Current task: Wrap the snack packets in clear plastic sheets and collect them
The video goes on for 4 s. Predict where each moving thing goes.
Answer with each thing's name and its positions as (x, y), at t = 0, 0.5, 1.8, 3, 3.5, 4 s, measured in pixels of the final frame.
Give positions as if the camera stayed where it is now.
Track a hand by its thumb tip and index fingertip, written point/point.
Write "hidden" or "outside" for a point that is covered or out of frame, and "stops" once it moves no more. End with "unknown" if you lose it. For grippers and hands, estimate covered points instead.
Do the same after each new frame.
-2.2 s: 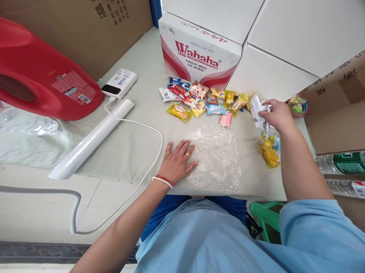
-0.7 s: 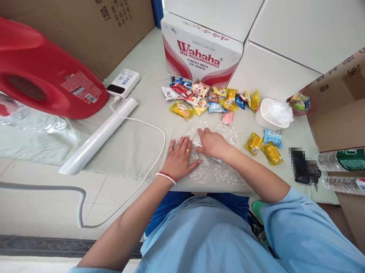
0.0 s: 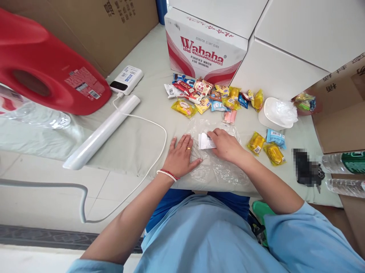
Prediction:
clear plastic sheet: (217, 155) (217, 155) (218, 132) (214, 136) stops
left hand: (201, 159)/(194, 139) (192, 172)/(199, 156) (202, 138)/(204, 131) (215, 151)/(219, 140) stops
right hand: (214, 147)/(207, 137) (229, 179)/(225, 164) (219, 129)/(218, 130) (245, 140)/(242, 129) (217, 125)/(214, 116) (214, 125)/(213, 127)

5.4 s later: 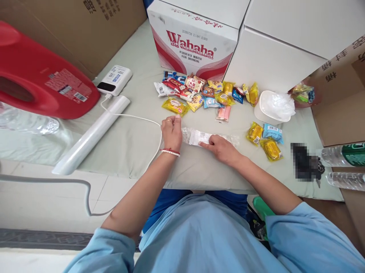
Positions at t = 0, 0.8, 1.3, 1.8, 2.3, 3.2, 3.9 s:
clear plastic sheet: (205, 139) (210, 140) (211, 142) (219, 143) (212, 140) (206, 140) (208, 144)
left hand: (180, 119)/(182, 121) (209, 144)/(209, 144) (209, 144)/(211, 141) (208, 144)/(212, 141) (208, 150)/(213, 141) (199, 137)/(192, 132) (226, 157)/(226, 159)
right hand: (205, 147)/(200, 144) (225, 142)/(218, 140) (223, 135)/(228, 128) (243, 141)/(242, 145) (226, 135)/(226, 136) (207, 134)/(207, 136) (230, 143)/(217, 149)

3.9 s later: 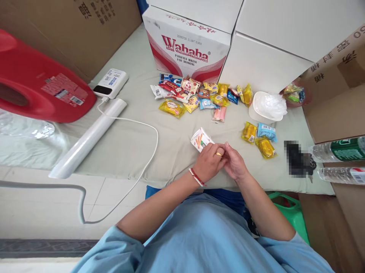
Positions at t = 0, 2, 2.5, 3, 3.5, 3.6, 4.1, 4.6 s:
white snack packet: (204, 143) (300, 85) stops
clear plastic sheet: (205, 144) (300, 85) stops
clear plastic sheet: hidden hidden hidden hidden (267, 101) (263, 102) (270, 100) (256, 109)
left hand: (222, 156)/(223, 158) (183, 164)/(186, 166) (183, 167)/(187, 167) stops
right hand: (225, 142)/(214, 148) (325, 82)/(320, 79) (269, 108)/(267, 102) (269, 102)/(270, 102) (268, 100)/(270, 98) (265, 101)/(267, 100) (275, 94)/(274, 94) unknown

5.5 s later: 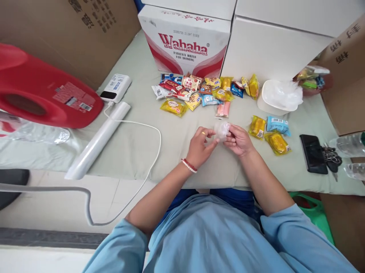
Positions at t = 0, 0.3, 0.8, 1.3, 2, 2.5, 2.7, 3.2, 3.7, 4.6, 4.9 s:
clear plastic sheet: (222, 131) (222, 131) (214, 121) (217, 129) (219, 130) (221, 130) (222, 134) (212, 133) (216, 142) (220, 156) (222, 155)
left hand: (219, 141)/(216, 136) (220, 137)/(217, 136) (200, 125)/(193, 126) (210, 130)/(206, 132) (204, 130)/(199, 130) unknown
right hand: (227, 127)/(229, 131) (223, 126)/(224, 131) (233, 121)/(234, 127) (216, 132)/(216, 134) (233, 123)/(234, 125) (235, 123)/(236, 125) (228, 132)/(227, 133) (240, 138)/(241, 141) (216, 140)/(218, 127) (225, 143)/(224, 141) (236, 141)/(237, 140)

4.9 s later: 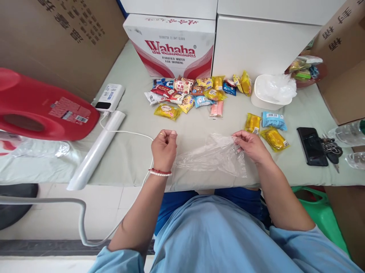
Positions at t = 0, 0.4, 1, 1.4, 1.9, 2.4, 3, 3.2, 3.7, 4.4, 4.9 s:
clear plastic sheet: (213, 156) (214, 153) (204, 154) (204, 153) (197, 150) stops
brown snack packet: (198, 90) (198, 90) (198, 90) (198, 90) (193, 84) (195, 135) (214, 127) (208, 124) (187, 138) stops
dark blue snack packet: (229, 87) (229, 87) (229, 87) (229, 87) (229, 87) (229, 87) (229, 87) (229, 87) (229, 87) (229, 97) (199, 140)
left hand: (181, 133)/(179, 136) (196, 139)/(196, 142) (176, 139)/(168, 135) (184, 143)/(183, 133) (185, 144)/(184, 131) (184, 143)/(183, 132) (185, 142)/(184, 130) (183, 140)/(185, 130) stops
right hand: (230, 140)/(231, 139) (226, 140)/(229, 140) (224, 141)/(226, 137) (229, 128)/(231, 130) (193, 89)/(196, 86) (201, 132)/(202, 135) (215, 135)/(214, 125) (210, 136)/(210, 124) (215, 108)/(215, 104) (231, 95)/(228, 93) (195, 132)/(196, 129)

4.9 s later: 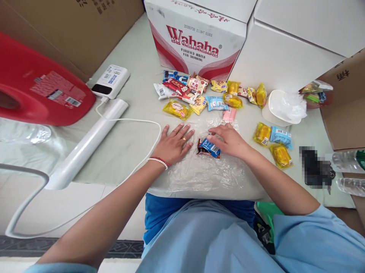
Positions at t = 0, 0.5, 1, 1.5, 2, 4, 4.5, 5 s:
clear plastic sheet: (206, 157) (206, 157) (206, 157) (206, 157) (207, 145) (193, 146) (208, 148) (219, 151)
dark blue snack packet: (210, 147) (206, 145) (205, 147) (209, 148) (209, 148) (201, 149) (206, 151) (214, 150)
left hand: (191, 143)/(195, 131) (192, 143)/(195, 131) (190, 143)/(194, 130) (187, 174)/(190, 156) (180, 162)/(180, 161) unknown
right hand: (207, 139)/(207, 134) (205, 152)/(205, 141) (205, 155)/(202, 141) (234, 184)/(230, 170) (244, 157)/(242, 157) (210, 156)/(198, 155) (211, 157)/(200, 158) (229, 150)/(224, 143)

